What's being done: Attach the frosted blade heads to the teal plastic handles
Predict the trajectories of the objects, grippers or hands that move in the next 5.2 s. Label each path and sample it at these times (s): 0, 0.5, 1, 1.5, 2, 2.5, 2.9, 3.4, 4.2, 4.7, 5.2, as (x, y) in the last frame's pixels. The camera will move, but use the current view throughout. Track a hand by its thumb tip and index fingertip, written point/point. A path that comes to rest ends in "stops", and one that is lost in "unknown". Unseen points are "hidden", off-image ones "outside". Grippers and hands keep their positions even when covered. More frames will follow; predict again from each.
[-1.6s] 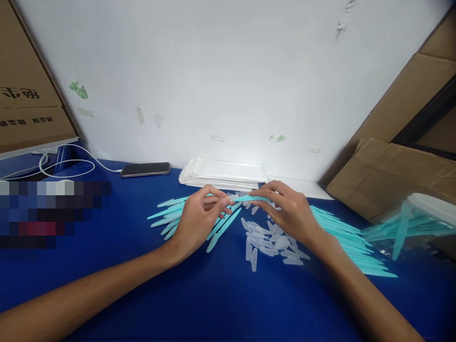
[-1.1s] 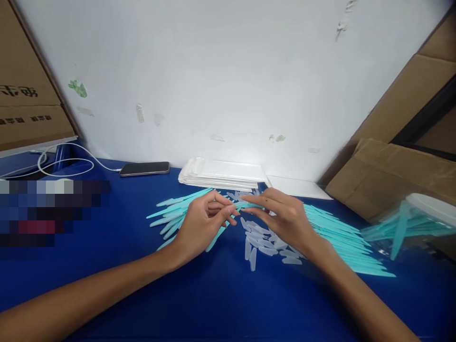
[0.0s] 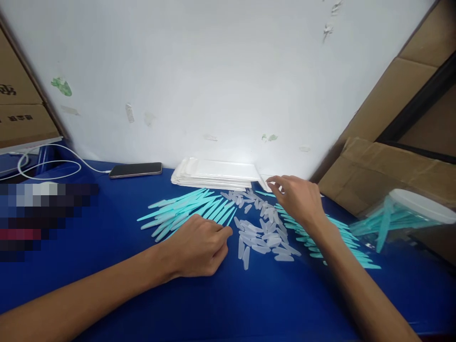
teal plastic handle: hidden (272, 195) (271, 198) (253, 193) (244, 201) (244, 204) (241, 210) (239, 208) (228, 212) (221, 209) (218, 207)
frosted blade head: (237, 223) (237, 223) (236, 237) (232, 220) (229, 203) (230, 204) hidden hidden hidden hidden hidden
left hand: (224, 240)/(228, 240) (234, 244)/(243, 233) (221, 235)/(239, 233) (225, 219)/(233, 214) (219, 209)/(227, 204) (214, 210)/(228, 205) (224, 216)/(234, 210) (228, 234)/(237, 229) (226, 232)/(221, 238) (224, 227)/(215, 237) (223, 225)/(210, 238)
right hand: (274, 184)/(270, 183) (276, 199)/(276, 196) (275, 197)/(274, 197) (256, 195)/(254, 193) (248, 203)/(243, 201) (246, 205)/(240, 203) (238, 214)/(231, 211) (253, 197)/(247, 190) (298, 207)/(298, 202) (295, 206)/(298, 205) (294, 206)/(297, 205)

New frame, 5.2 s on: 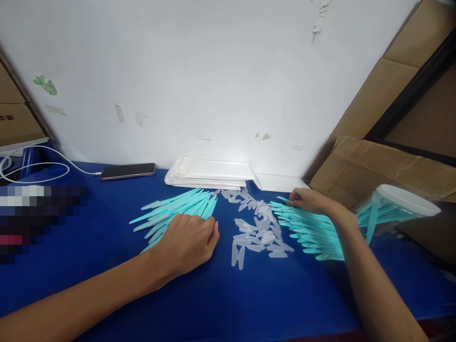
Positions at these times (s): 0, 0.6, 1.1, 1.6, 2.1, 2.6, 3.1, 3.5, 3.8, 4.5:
teal plastic handle: (212, 207) hidden hidden hidden hidden hidden hidden hidden hidden (219, 226)
teal plastic handle: (288, 201) (285, 182) (259, 190) (245, 203) (234, 210) (239, 199) (239, 201) (239, 202) (231, 209) (235, 209)
frosted blade head: hidden hidden hidden hidden hidden (223, 197) (224, 199) (226, 203) (224, 209) (226, 211)
left hand: (217, 225)/(205, 238) (219, 225)/(216, 230) (217, 222)/(221, 217) (219, 223)/(221, 222) (224, 219)/(225, 217) (216, 207)/(222, 202) (215, 204)/(225, 193) (213, 209)/(227, 197) (220, 212)/(229, 199) (219, 222)/(216, 226)
right hand: (288, 203)/(291, 203) (284, 184)/(285, 185) (253, 197)/(255, 192) (240, 212)/(243, 210) (224, 218)/(229, 219) (242, 197)/(240, 204) (240, 201)/(238, 202) (237, 205)/(237, 201) (232, 215)/(228, 210) (235, 211)/(236, 207)

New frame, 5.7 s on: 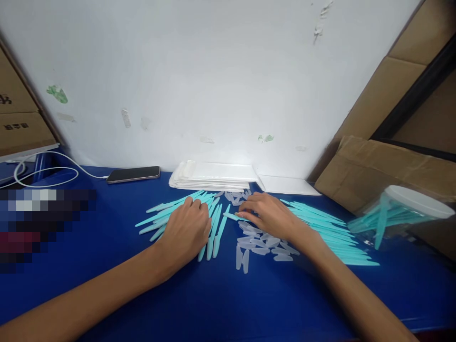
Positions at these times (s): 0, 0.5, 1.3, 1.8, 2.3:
frosted blade head: (231, 217) (233, 217) (232, 215) (227, 223) (218, 244)
left hand: (207, 217)/(204, 219) (204, 223)/(202, 227) (209, 178)/(199, 196) (211, 201)/(207, 199) (212, 206)/(216, 206)
right hand: (240, 214)/(240, 214) (239, 213)/(239, 215) (239, 214)/(240, 213) (235, 219)/(230, 222) (223, 241)/(221, 242)

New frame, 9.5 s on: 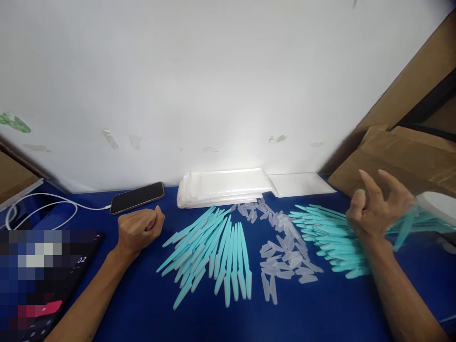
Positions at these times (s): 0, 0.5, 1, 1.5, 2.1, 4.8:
left hand: (159, 211)/(145, 233) (159, 212)/(146, 233) (164, 214)/(149, 235) (166, 216)/(149, 237) (166, 213)/(151, 234) (174, 213)/(165, 226)

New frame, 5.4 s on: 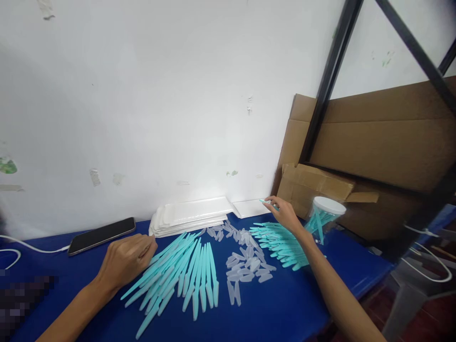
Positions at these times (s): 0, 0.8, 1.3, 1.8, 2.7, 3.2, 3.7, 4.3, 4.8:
teal plastic handle: (271, 204) (271, 228) (262, 235) (241, 253) (226, 258) (224, 267) (218, 265) hidden hidden
frosted blade head: (231, 293) (231, 293) (231, 293) (224, 284) (209, 258) (210, 268) (204, 271) hidden hidden
left hand: (155, 237)/(143, 255) (221, 300)/(236, 287) (231, 321)/(241, 312) (212, 289)/(224, 279) (201, 260)/(204, 258) (205, 269)/(211, 265) (203, 273)/(211, 270) (192, 269)/(201, 253) (198, 277)/(202, 276)
right hand: (266, 203)/(265, 202) (265, 229)/(254, 221) (260, 235)/(248, 230) (240, 252)/(230, 254) (228, 257)/(216, 260) (223, 269)/(209, 256) (223, 266)/(224, 272) (245, 263)/(240, 263) (269, 261)/(261, 256)

